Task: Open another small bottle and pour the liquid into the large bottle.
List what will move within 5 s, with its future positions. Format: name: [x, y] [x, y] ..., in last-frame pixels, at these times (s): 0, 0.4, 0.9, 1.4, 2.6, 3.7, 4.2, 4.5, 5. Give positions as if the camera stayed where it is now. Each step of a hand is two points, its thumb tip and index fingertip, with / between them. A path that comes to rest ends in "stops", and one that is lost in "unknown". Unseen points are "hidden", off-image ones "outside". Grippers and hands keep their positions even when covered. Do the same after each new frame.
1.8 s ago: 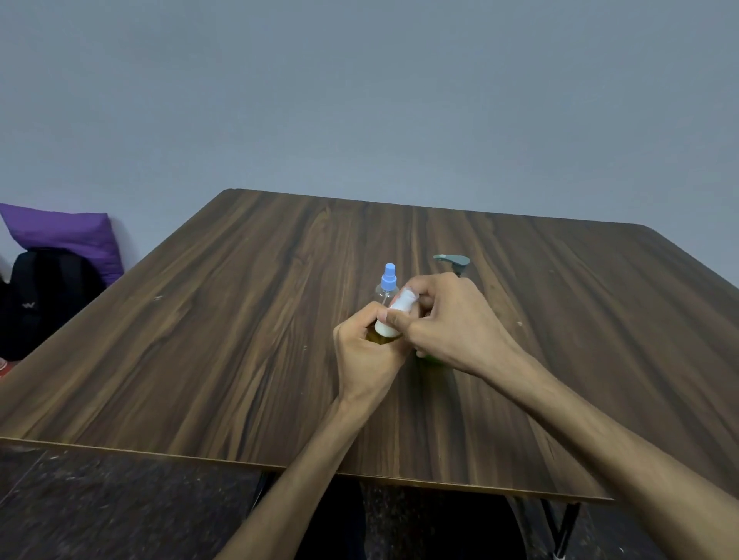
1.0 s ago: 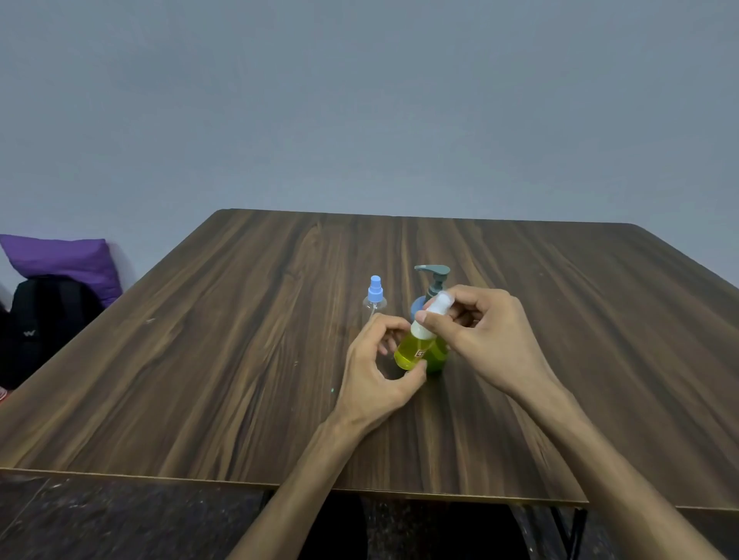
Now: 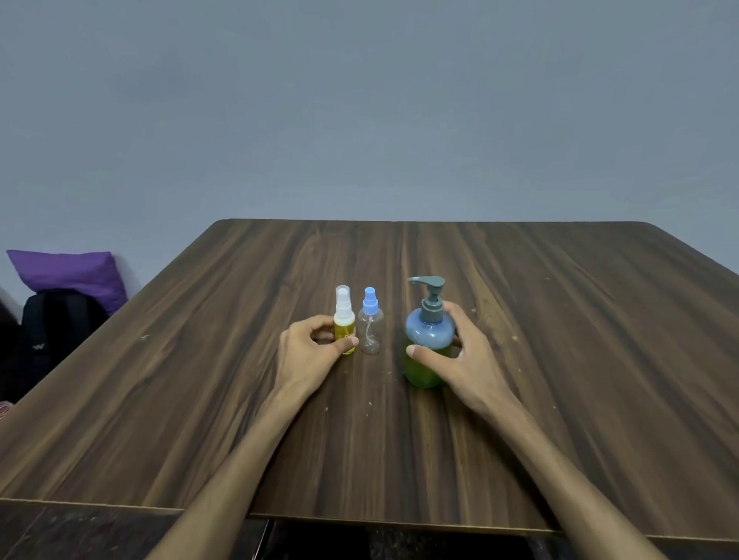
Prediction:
small clear plastic bottle: [371, 330] [371, 330] [380, 327] [396, 343] [420, 378] [420, 383] [417, 383] [417, 383] [407, 357]
blue spray cap with dip tube: [369, 301] [369, 301] [375, 297] [385, 299] [391, 337] [321, 332] [328, 341] stops
left hand: [354, 340]/[346, 325] [358, 322]/[337, 283] [384, 304]/[373, 300] [395, 309]/[386, 307] [410, 340]/[396, 349] [330, 328]/[315, 333] [335, 352]/[322, 339] [334, 360]/[319, 338] [421, 364]/[405, 341]
right hand: [411, 352]/[421, 311] [413, 350]/[418, 315] [462, 341]/[473, 303] [394, 360]/[407, 317] [393, 388]/[402, 340] [398, 393]/[407, 356] [394, 394]/[405, 359] [393, 392]/[406, 356] [387, 369]/[406, 339]

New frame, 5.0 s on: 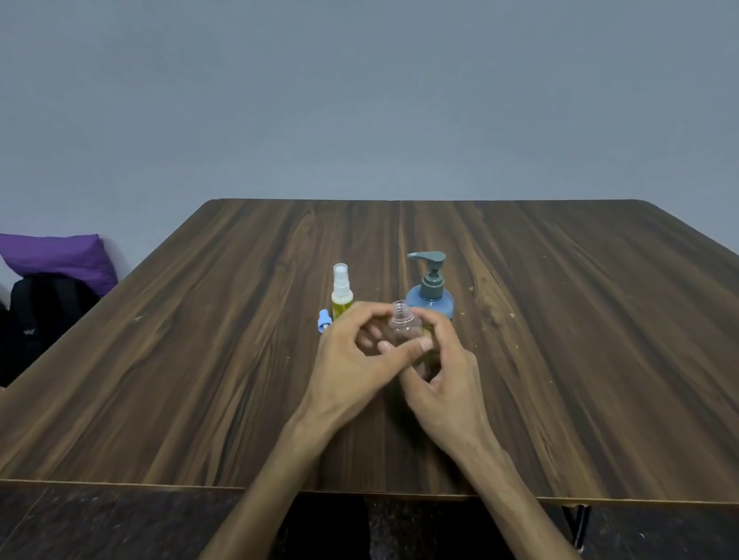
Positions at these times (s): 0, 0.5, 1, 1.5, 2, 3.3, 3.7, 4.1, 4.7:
small clear plastic bottle: [406, 334] [378, 292] [387, 287] [385, 286] [385, 285] [384, 282] [382, 283] stops
left hand: [422, 340]/[404, 317] [403, 299]/[392, 279] [413, 292]/[400, 268] [415, 289]/[396, 262] [415, 281]/[397, 254] [406, 288]/[389, 256] [402, 288]/[386, 257] [406, 293]/[387, 262] [409, 290]/[387, 263]
right hand: [387, 346]/[406, 315] [468, 272]/[452, 272] [430, 241]/[404, 279] [430, 252]/[414, 282] [423, 254]/[406, 272] [416, 250]/[401, 262] [412, 261]/[393, 274] [418, 258]/[398, 274] [418, 249]/[402, 260]

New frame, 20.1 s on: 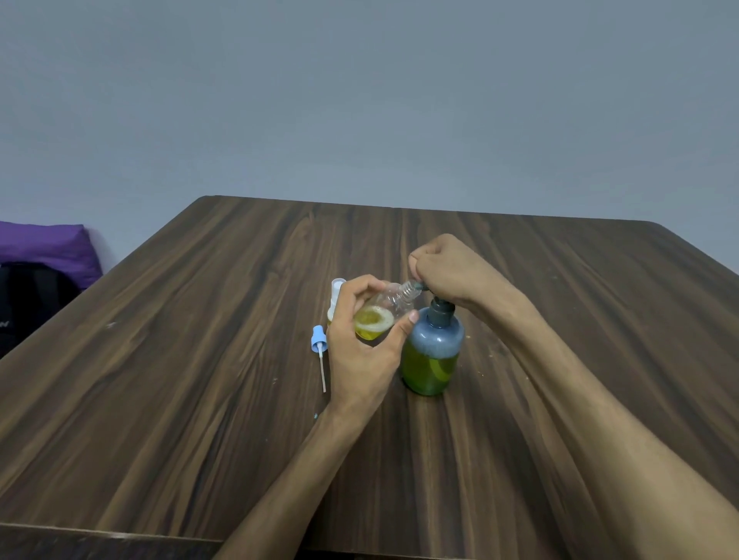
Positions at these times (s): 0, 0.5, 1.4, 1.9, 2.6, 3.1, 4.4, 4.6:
right hand: [431, 271]/[429, 279] [430, 271]/[425, 285] [431, 269]/[426, 280] [430, 266]/[428, 274] [432, 266]/[430, 275] [430, 273]/[425, 283] [420, 262]/[401, 279] [419, 267]/[397, 285]

